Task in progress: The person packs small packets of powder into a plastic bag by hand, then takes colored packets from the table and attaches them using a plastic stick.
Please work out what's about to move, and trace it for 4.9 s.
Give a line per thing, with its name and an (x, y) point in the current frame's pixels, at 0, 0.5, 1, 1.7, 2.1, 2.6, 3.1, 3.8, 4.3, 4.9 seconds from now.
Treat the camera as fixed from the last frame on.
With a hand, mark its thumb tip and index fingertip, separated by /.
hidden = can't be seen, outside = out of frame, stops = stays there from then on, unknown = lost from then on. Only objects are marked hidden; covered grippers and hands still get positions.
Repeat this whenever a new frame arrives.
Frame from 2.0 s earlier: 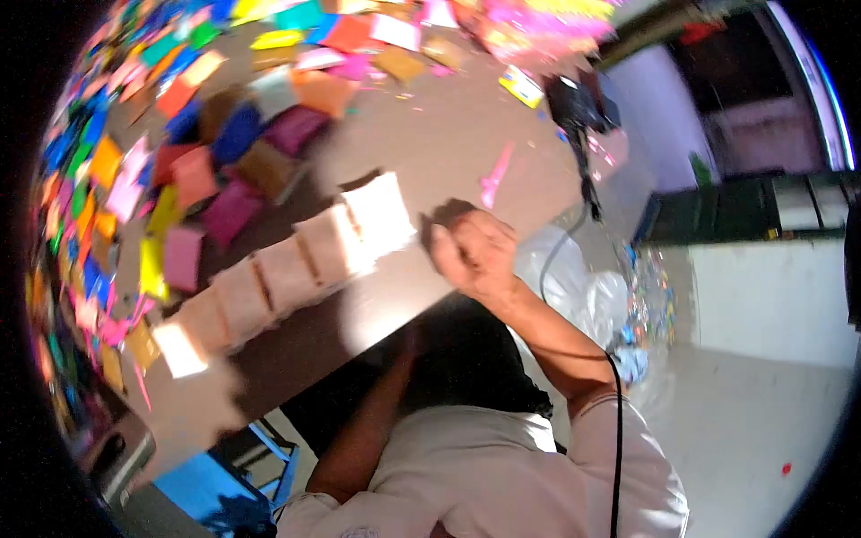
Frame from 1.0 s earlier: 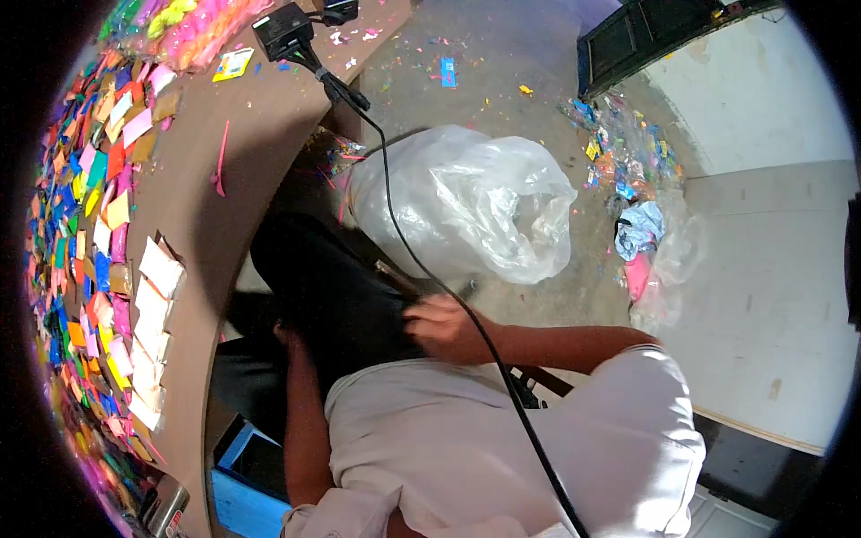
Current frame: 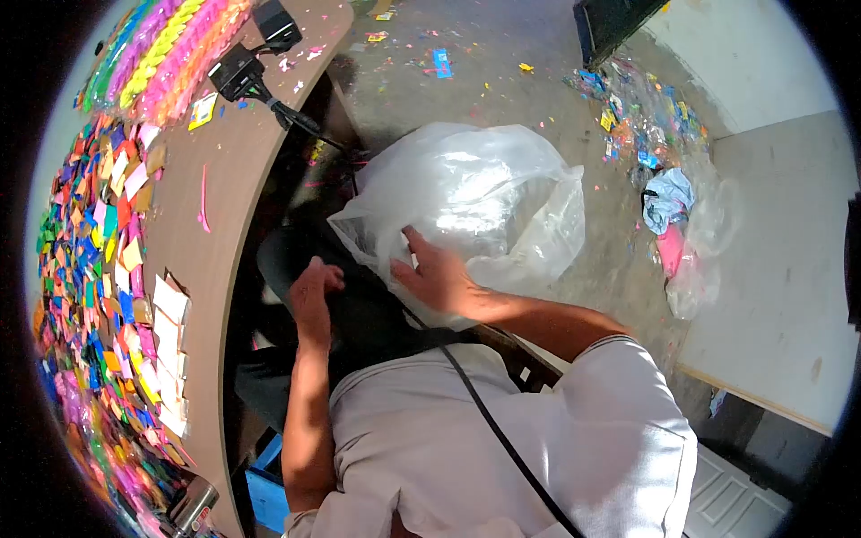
large translucent plastic sack: (460, 215) (457, 221) (449, 220) (455, 217) (449, 219) (450, 221) (452, 221) (441, 220) (447, 250) (447, 250)
small clear plastic bag: hidden hidden hidden hidden hidden hidden hidden hidden (468, 81) (196, 335)
left hand: (313, 260)/(328, 285) (358, 252)/(363, 275) (357, 252)/(357, 277) (354, 255)/(356, 278) (354, 255)/(358, 278) (356, 255)/(357, 278) (360, 251)/(360, 275) (354, 256)/(358, 276) (302, 290)/(321, 313) (256, 384)/(267, 375)
right hand: (397, 268)/(409, 229) (406, 252)/(403, 246) (463, 207)/(475, 199) (546, 146)/(540, 162) (467, 213)/(468, 207) (460, 198)/(465, 186) (507, 186)/(511, 185) (482, 243)/(482, 238) (592, 99)/(555, 120) (171, 308)/(201, 306)

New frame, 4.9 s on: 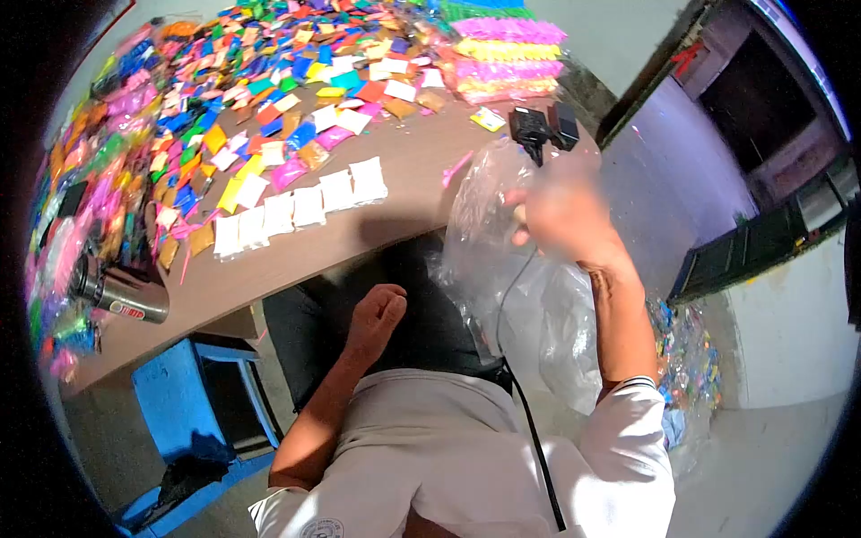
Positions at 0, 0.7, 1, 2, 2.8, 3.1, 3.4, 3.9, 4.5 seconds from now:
small clear plastic bag: (495, 229) (427, 275) (437, 314) (438, 333) (428, 317) (422, 318) (415, 294) (440, 318) (437, 314)
left hand: (400, 298)/(401, 302) (384, 265)/(368, 261) (389, 293)/(368, 279) (386, 315)/(379, 310) (390, 328)/(389, 329) (384, 320)/(386, 326) (379, 318)/(385, 328) (408, 331)/(407, 330) (405, 327)/(398, 325)
right hand: (516, 203)/(532, 225) (413, 255)/(424, 255) (391, 292)/(418, 295) (409, 310)/(386, 275) (432, 289)/(424, 282) (405, 278)/(405, 271) (407, 333)/(404, 320) (424, 350)/(417, 331) (401, 338)/(390, 323)

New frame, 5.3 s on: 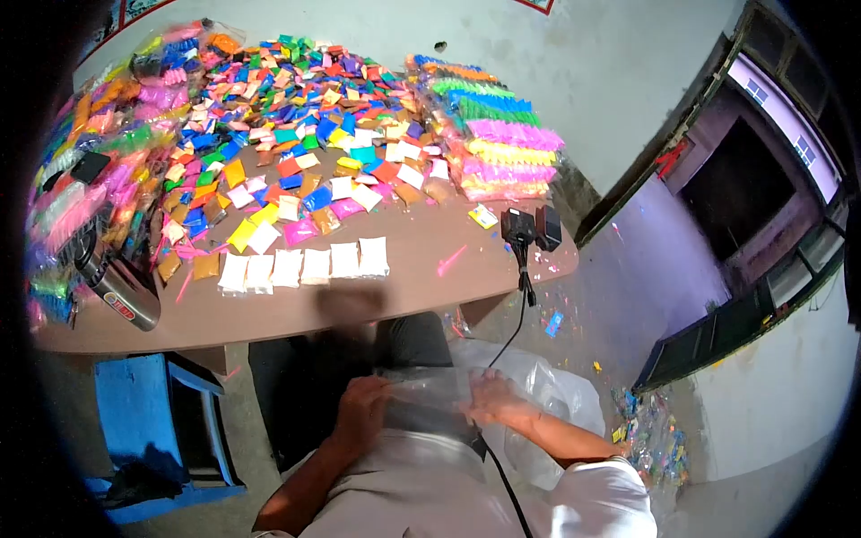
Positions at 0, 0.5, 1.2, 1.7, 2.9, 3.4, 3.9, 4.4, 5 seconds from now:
small clear plastic bag: (433, 393) (436, 388) (437, 387) (418, 381) (417, 397) (359, 337) (352, 323) (356, 322) (362, 327)
left hand: (387, 392)/(389, 390) (408, 385)/(406, 380) (378, 377)/(377, 378) (377, 371)/(376, 376) (366, 381)/(369, 389) (293, 324)/(302, 339) (283, 299)/(290, 307) (271, 306)/(276, 308) (280, 302)/(284, 310)
right hand: (463, 396)/(480, 381) (399, 397)/(390, 386) (397, 394)/(399, 391) (414, 394)/(413, 380) (458, 392)/(461, 382) (406, 347)/(398, 326) (289, 324)/(282, 317) (335, 327)/(330, 320) (469, 385)/(431, 384)

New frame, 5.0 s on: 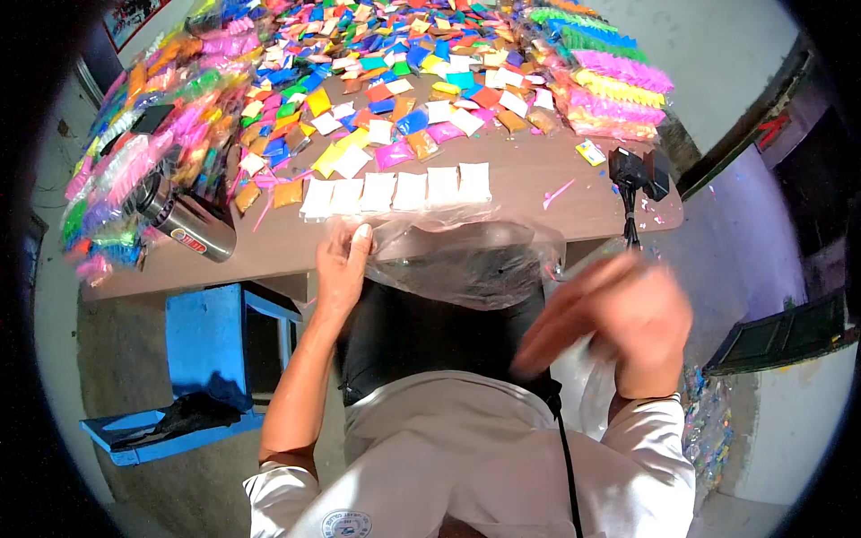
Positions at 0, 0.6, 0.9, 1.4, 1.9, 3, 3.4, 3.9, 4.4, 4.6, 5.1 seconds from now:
small clear plastic bag: (457, 258) (455, 257) (457, 258) (456, 256) (459, 251) (452, 246) (446, 243) (446, 247) (438, 252) stops
stack of white powder packets: (474, 183) (473, 184) (471, 183) (476, 163) (520, 314) (409, 262) (386, 251) (379, 243) (379, 249) stops
right hand: (594, 345)/(545, 336) (480, 201)/(469, 166) (475, 200)/(469, 166) (476, 175)/(477, 160) (530, 331)/(511, 281) (395, 246)/(400, 234) (386, 256)/(399, 246) (386, 245)/(400, 241) (386, 261)/(384, 240) (394, 268)/(388, 249) (385, 258)/(383, 245)

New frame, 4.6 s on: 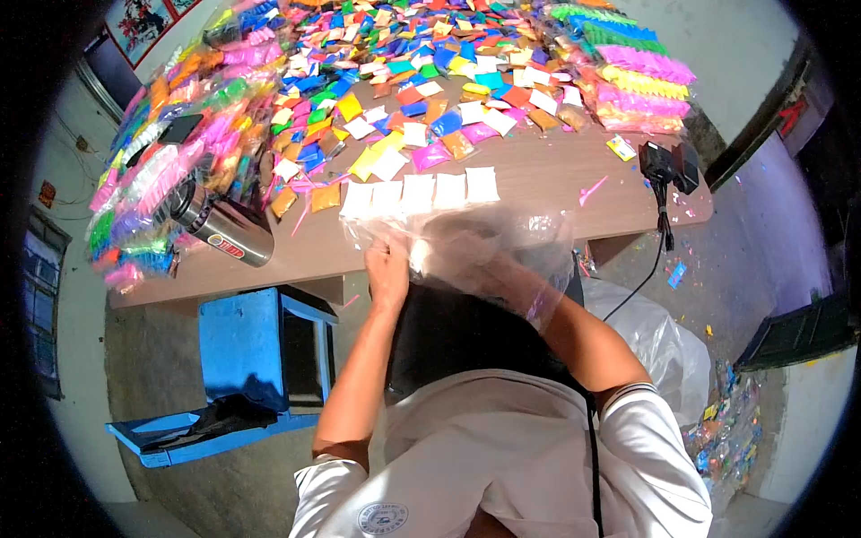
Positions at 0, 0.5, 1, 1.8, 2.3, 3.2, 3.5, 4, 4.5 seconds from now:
small clear plastic bag: (482, 256) (482, 250) (487, 256) (486, 245) (494, 251) (498, 256) (496, 240) (488, 252) (491, 251)
stack of white powder packets: (482, 186) (482, 186) (482, 186) (482, 186) (482, 186) (638, 236) (474, 281) (443, 247) (445, 244)
left hand: (396, 233)/(406, 251) (411, 238)/(410, 250) (416, 241)/(403, 238) (425, 245)/(414, 252) (428, 245)/(414, 257) stops
right hand: (437, 267)/(431, 249) (429, 258)/(426, 246) (436, 253)/(429, 243) (520, 304)/(495, 292) (496, 171)/(493, 154) (626, 242)/(608, 219) (470, 302)/(475, 279) (446, 235)/(454, 225) (458, 230)/(468, 235)

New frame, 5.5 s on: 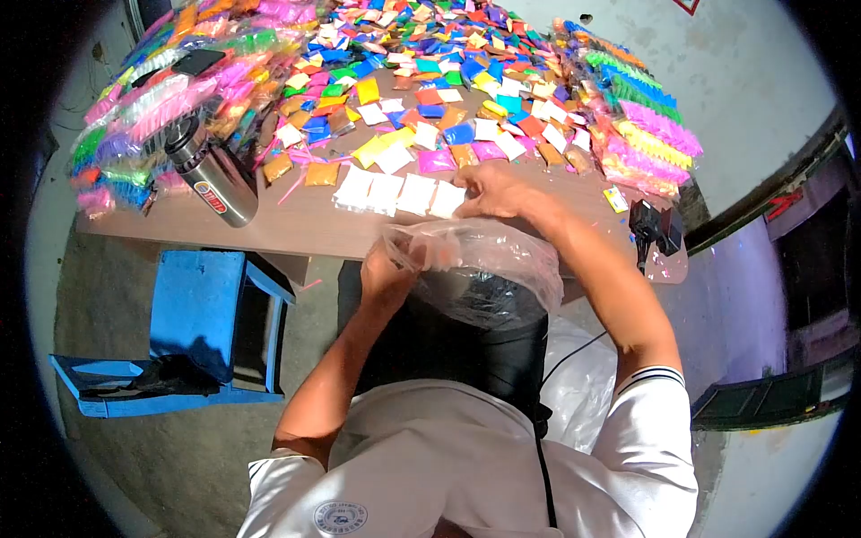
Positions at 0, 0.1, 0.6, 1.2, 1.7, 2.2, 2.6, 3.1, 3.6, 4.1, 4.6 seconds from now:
stack of white powder packets: (447, 200) (446, 201) (452, 197) (470, 350) (476, 245) (473, 247) (474, 250) stops
stack of white powder packets: (416, 195) (416, 195) (416, 195) (416, 195) (416, 195) (416, 195) (416, 195) (416, 195) (416, 195) (411, 194) (433, 154)
right hand: (463, 213)/(461, 184) (454, 220)/(455, 186) (455, 213)/(459, 189) (468, 374)/(468, 336) (462, 242)/(483, 235) (474, 248)/(477, 253) (480, 247)/(478, 251) (471, 324)/(472, 313) (442, 177)/(455, 168) (414, 207)/(412, 184) (446, 162)/(452, 155)

